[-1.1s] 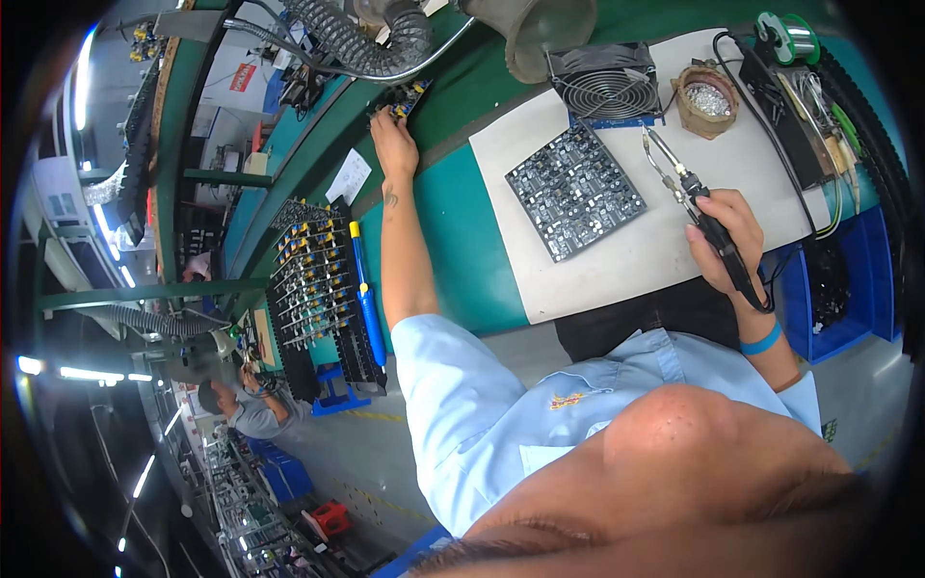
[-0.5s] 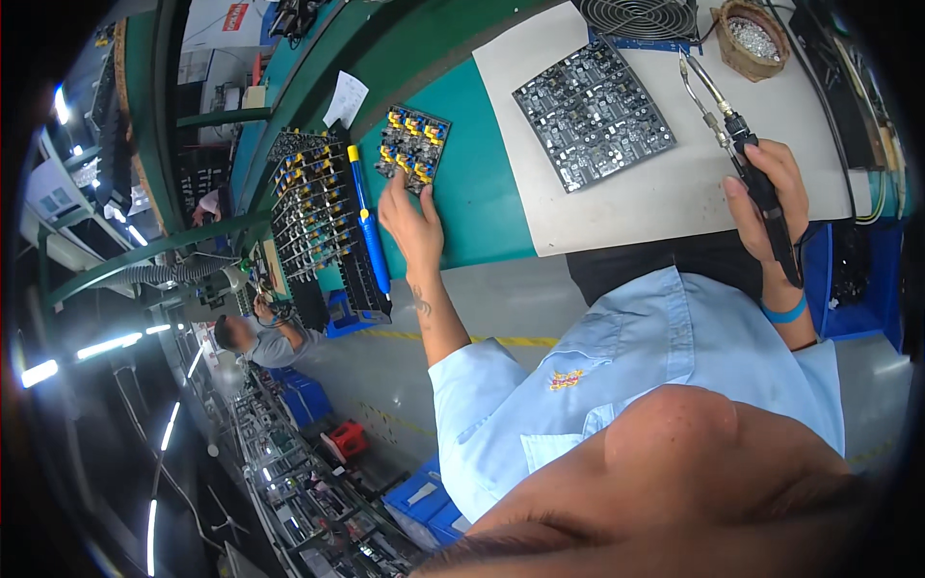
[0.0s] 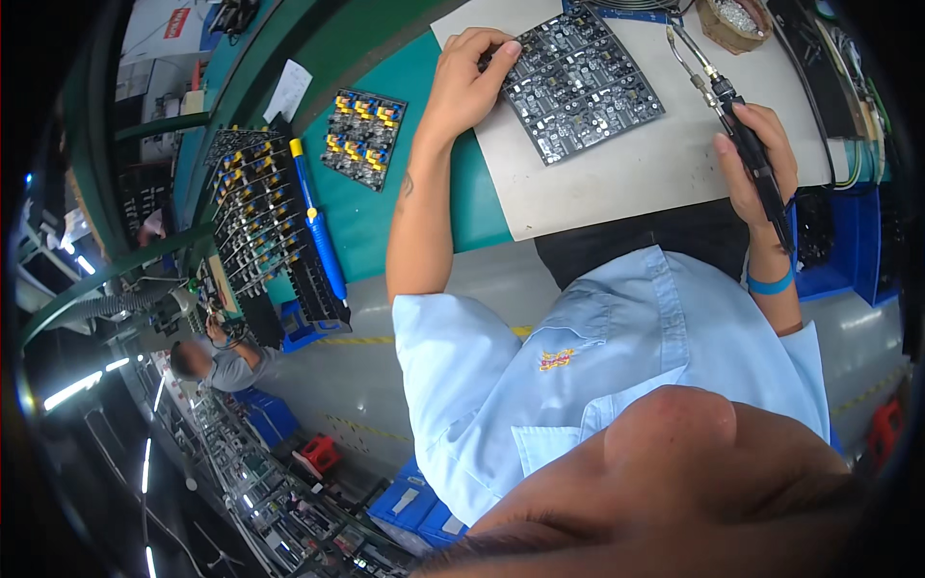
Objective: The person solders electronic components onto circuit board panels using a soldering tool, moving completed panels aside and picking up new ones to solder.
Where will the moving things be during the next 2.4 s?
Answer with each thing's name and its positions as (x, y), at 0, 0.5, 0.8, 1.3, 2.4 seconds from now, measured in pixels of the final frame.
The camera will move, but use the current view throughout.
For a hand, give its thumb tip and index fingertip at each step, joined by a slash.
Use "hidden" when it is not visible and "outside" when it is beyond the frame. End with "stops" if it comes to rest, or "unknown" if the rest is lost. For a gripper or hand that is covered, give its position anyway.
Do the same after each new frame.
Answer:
left hand: (522, 60)/(511, 43) (523, 52)/(518, 39) (516, 48)/(514, 34) (491, 33)/(496, 28) (437, 30)/(481, 19)

